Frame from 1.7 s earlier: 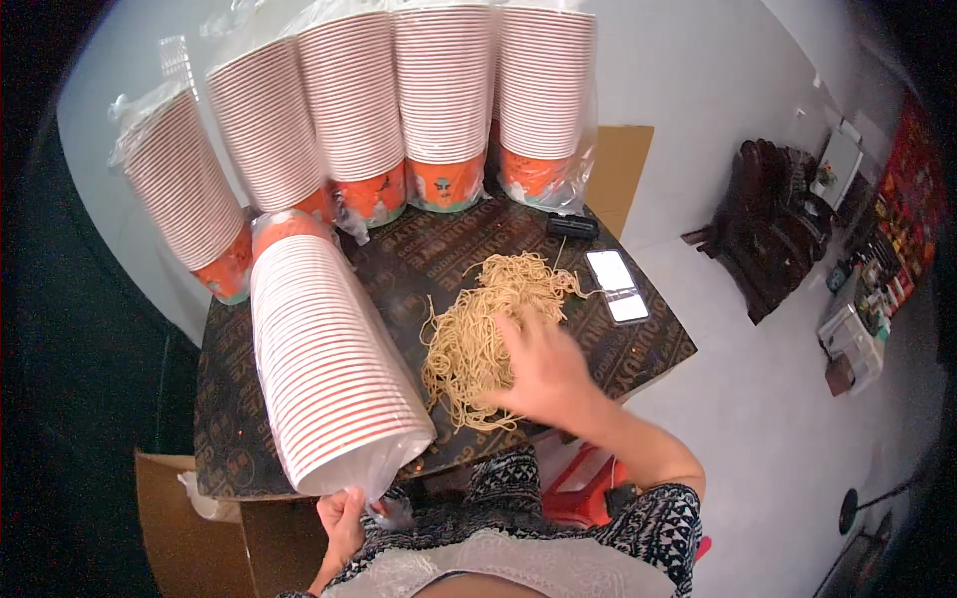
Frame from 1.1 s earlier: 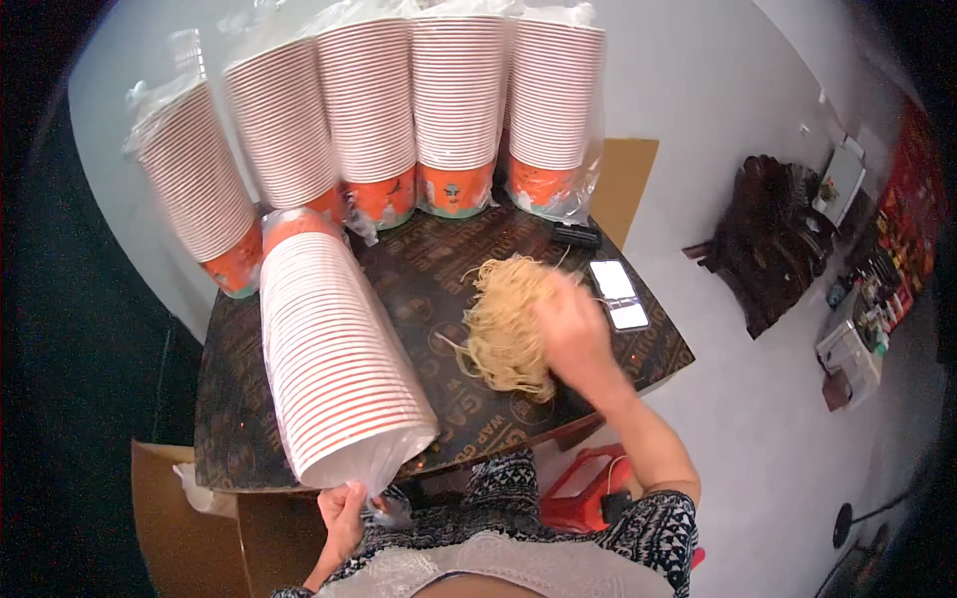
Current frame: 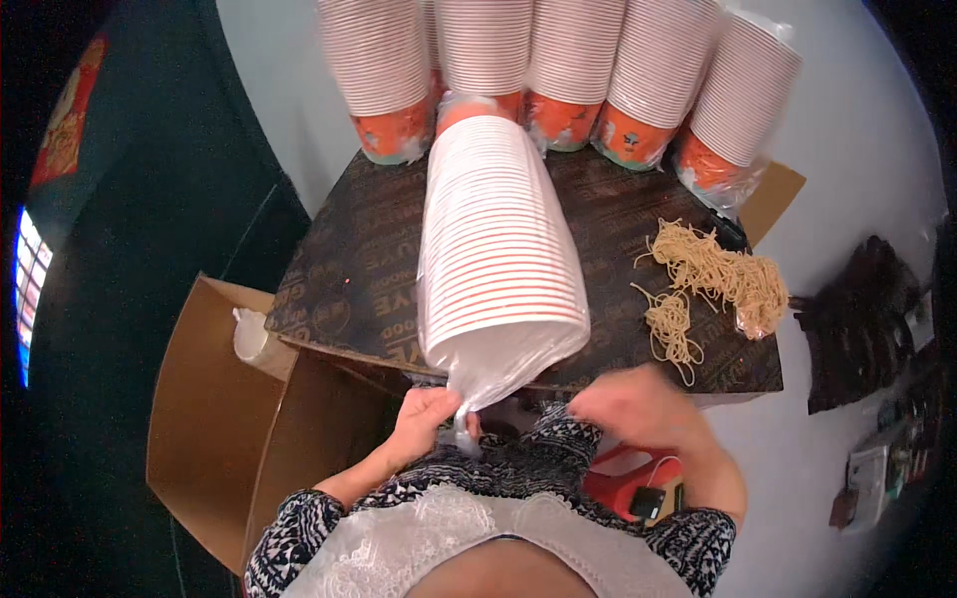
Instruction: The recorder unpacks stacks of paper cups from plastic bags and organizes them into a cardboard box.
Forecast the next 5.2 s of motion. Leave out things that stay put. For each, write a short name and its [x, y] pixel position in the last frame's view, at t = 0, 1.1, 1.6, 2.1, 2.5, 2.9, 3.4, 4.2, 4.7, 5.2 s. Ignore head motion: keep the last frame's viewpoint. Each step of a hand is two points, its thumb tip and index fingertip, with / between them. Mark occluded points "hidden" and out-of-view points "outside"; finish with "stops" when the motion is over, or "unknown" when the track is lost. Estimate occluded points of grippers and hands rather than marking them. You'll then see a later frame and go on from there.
stack of orange paper cups: [498, 239] [498, 239] [498, 239] [498, 239] [498, 239] [498, 239] [498, 239] [507, 247] [464, 206] [441, 178]
clear plastic bag: [496, 296] [518, 324] [520, 327] [512, 325] [481, 331] [467, 346] [475, 344] [534, 287] [481, 219] [432, 179]
left hand: [458, 394]/[473, 422] [491, 450]/[491, 421] [474, 424]/[474, 421] [449, 381]/[449, 390] [352, 346]/[368, 349] [349, 357]/[382, 348] [345, 390]/[347, 394] [359, 169]/[359, 183] [264, 158]/[277, 172] [305, 54]/[309, 86]
right hand: [592, 416]/[587, 410] [516, 414]/[496, 405] [492, 422]/[477, 420] [478, 463]/[499, 466] [530, 444]/[541, 450] [524, 423]/[510, 392] [649, 365]/[635, 379] [611, 275]/[603, 239] [628, 194]/[624, 192] [506, 213]/[518, 141]

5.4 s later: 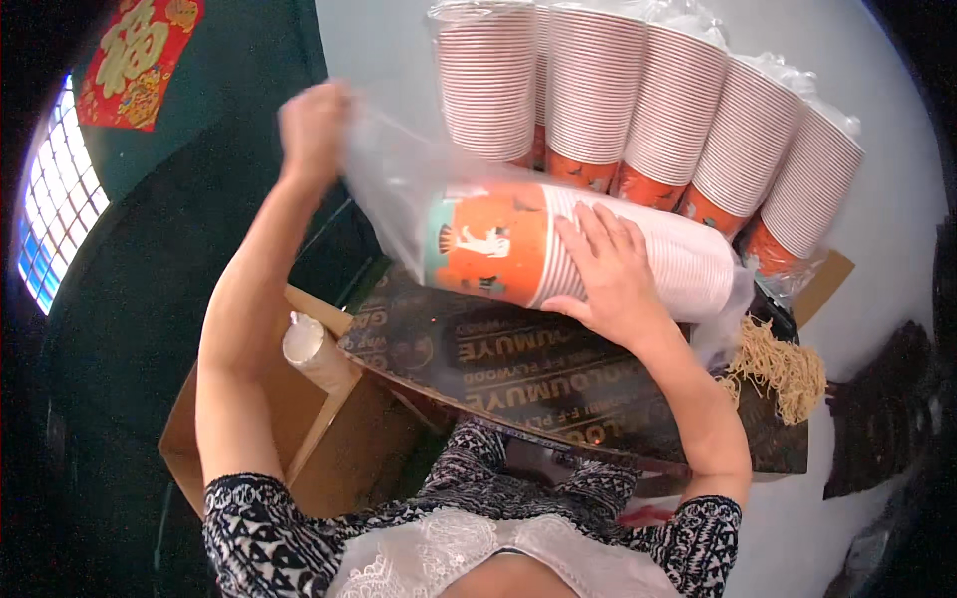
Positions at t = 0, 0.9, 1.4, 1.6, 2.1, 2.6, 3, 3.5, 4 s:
stack of orange paper cups: [580, 254] [545, 266] [627, 245] [627, 245] [627, 245] [593, 238] stops
clear plastic bag: [501, 232] [471, 254] [459, 239] [440, 253] [407, 264] [358, 257] [208, 323] [314, 387] [328, 388]
left hand: [353, 87]/[362, 116] [364, 250]/[388, 249] [284, 221]/[299, 225] [253, 227]/[288, 232] [378, 263]/[339, 231] [285, 257]/[297, 247] [179, 398]/[192, 413] [304, 407]/[321, 408] [339, 432]/[309, 419]
right hand: [553, 302]/[569, 225] [554, 332]/[557, 277] [587, 377]/[584, 355] [586, 372]/[586, 352] [610, 367]/[611, 344] [633, 245]/[657, 204] [633, 232]/[654, 199] [633, 238]/[652, 203] [656, 232]/[672, 205]

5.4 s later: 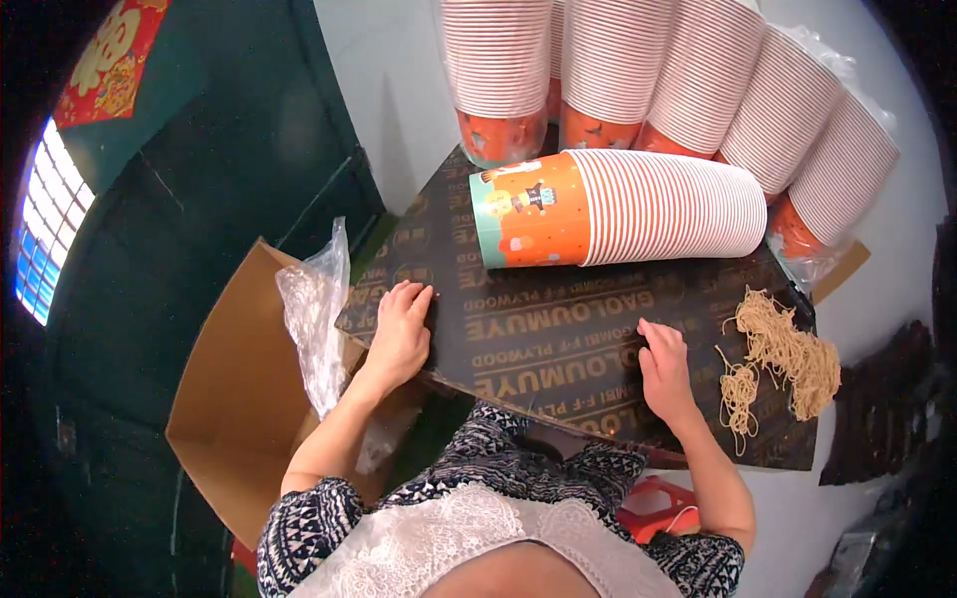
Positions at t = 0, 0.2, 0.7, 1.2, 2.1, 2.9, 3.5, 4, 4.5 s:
stack of orange paper cups: [618, 208] [618, 208] [618, 208] [618, 208] [618, 208] [618, 208] [618, 208] [624, 233] [601, 324]
left hand: [421, 326]/[428, 291] [430, 326]/[434, 293] [476, 397]/[486, 371] [463, 391]/[465, 385] [376, 396]/[387, 398] [257, 341]/[256, 332] [354, 273]/[344, 228] [512, 224]/[485, 193] [561, 225]/[551, 215]
right hand: [643, 353]/[643, 323] [645, 350]/[639, 325] [592, 355]/[572, 331] [544, 361]/[516, 336] [400, 436]/[374, 399] [440, 429]/[423, 404] [769, 238]/[787, 233] [741, 301]/[728, 300] [555, 499]/[567, 469]

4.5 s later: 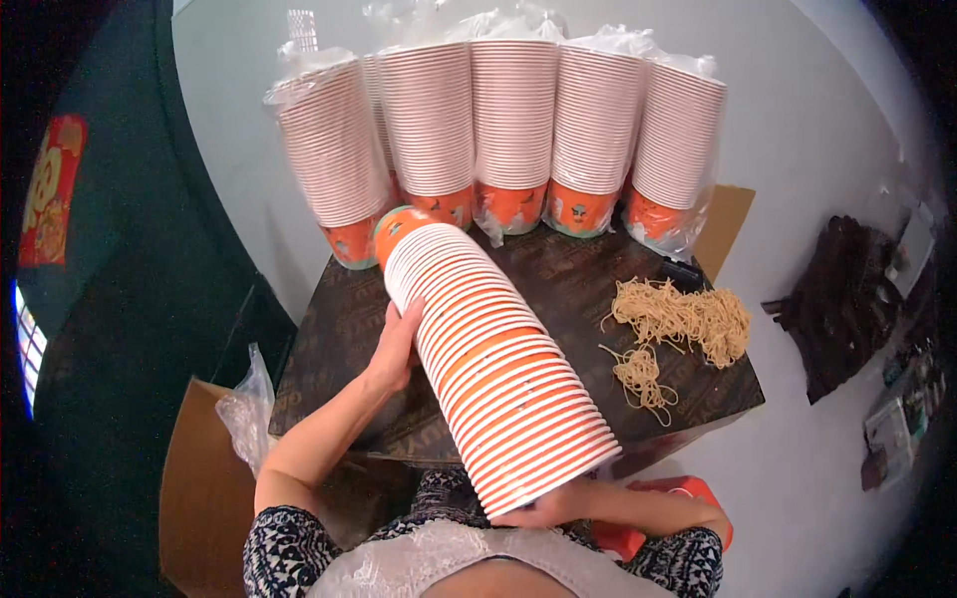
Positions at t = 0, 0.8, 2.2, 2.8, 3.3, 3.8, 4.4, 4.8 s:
stack of orange paper cups: [486, 366] [502, 317] [524, 312] [523, 311] [523, 309] [459, 353] [466, 370] [471, 419]
left hand: [418, 297]/[417, 291] [448, 266]/[459, 268] [493, 265]/[501, 259] [458, 372]/[441, 326] [480, 289]/[491, 270] [412, 367]/[408, 320] [401, 325]/[412, 300] [491, 286]/[505, 268]
right hand: [493, 522]/[494, 494] [441, 435]/[448, 388] [552, 384]/[571, 328] [552, 398]/[576, 375] [537, 408]/[584, 319] [487, 459]/[512, 366] [521, 402]/[506, 343] [474, 441]/[479, 355]

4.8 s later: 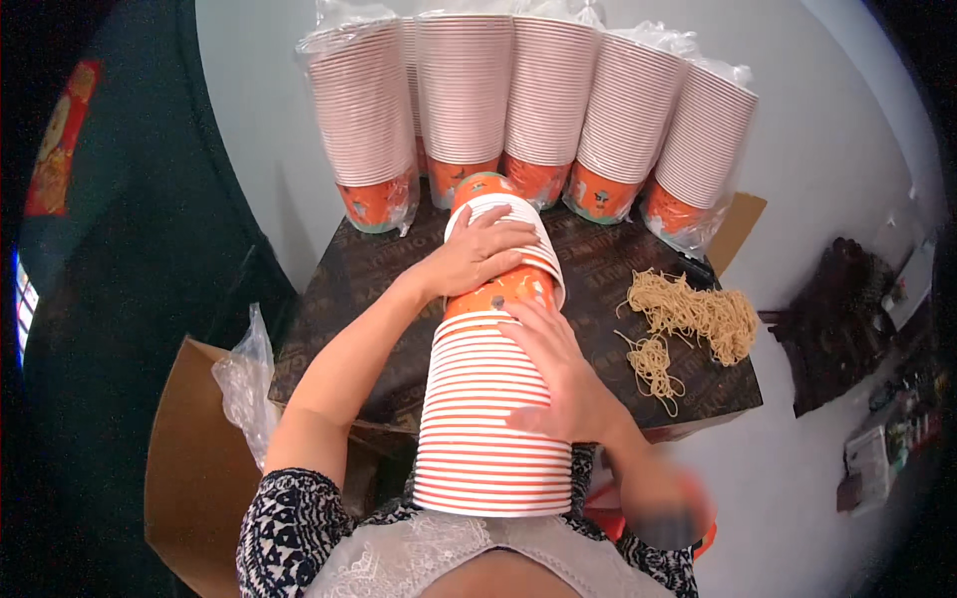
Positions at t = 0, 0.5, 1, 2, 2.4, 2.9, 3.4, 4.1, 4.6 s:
stack of orange paper cups: [496, 392] [530, 411] [551, 355] [602, 252] [606, 258] [621, 258] stops
short stack of orange paper cups: [501, 232] [472, 235] [435, 294] [505, 236] [507, 240] [521, 241] stops
single orange paper cup: hidden hidden hidden hidden hidden [510, 275] [529, 312] [460, 342] [472, 338]
single tan string: hidden hidden hidden hidden hidden hidden hidden [668, 349] [696, 324]
left hand: [520, 258]/[533, 241] [421, 236]/[446, 198] [366, 313]/[382, 278] [445, 237]/[445, 221] [455, 236]/[448, 233] [455, 252]/[450, 244] [457, 251]/[446, 248] [386, 301]/[378, 307] [375, 280]/[378, 278]
right hand: [500, 415]/[509, 327] [539, 471]/[579, 383] [577, 475]/[601, 372] [643, 279]/[654, 246] [657, 314]/[661, 293] [684, 332]/[677, 322] [696, 350]/[693, 345] [674, 337]/[677, 342] [709, 297]/[705, 299]

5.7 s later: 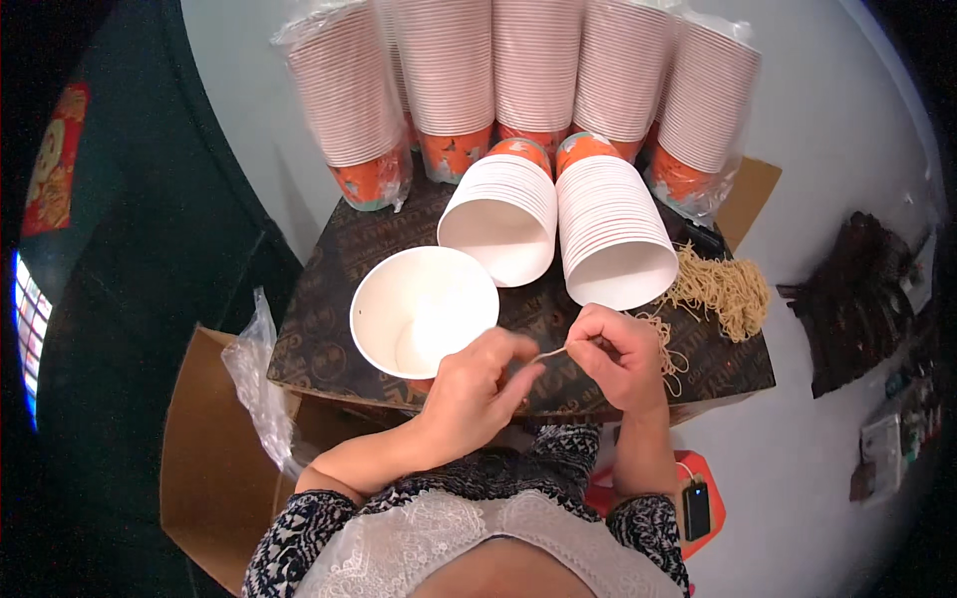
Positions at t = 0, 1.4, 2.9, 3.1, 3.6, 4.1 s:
single orange paper cup: [423, 314] [401, 295] [403, 321] [401, 317] [415, 316] [436, 320]
single tan string: [556, 353] [560, 338] [565, 350] [576, 347] [547, 321] [523, 307]
left hand: [532, 368]/[526, 355] [423, 339]/[426, 334] [469, 333]/[470, 334] [463, 324]/[458, 330] [478, 306]/[473, 312] [503, 320]/[500, 317]
right hand: [572, 345]/[574, 344] [473, 326]/[485, 333] [486, 329]/[491, 335] [496, 328]/[499, 327] [517, 313]/[518, 311] [493, 295]/[485, 270]

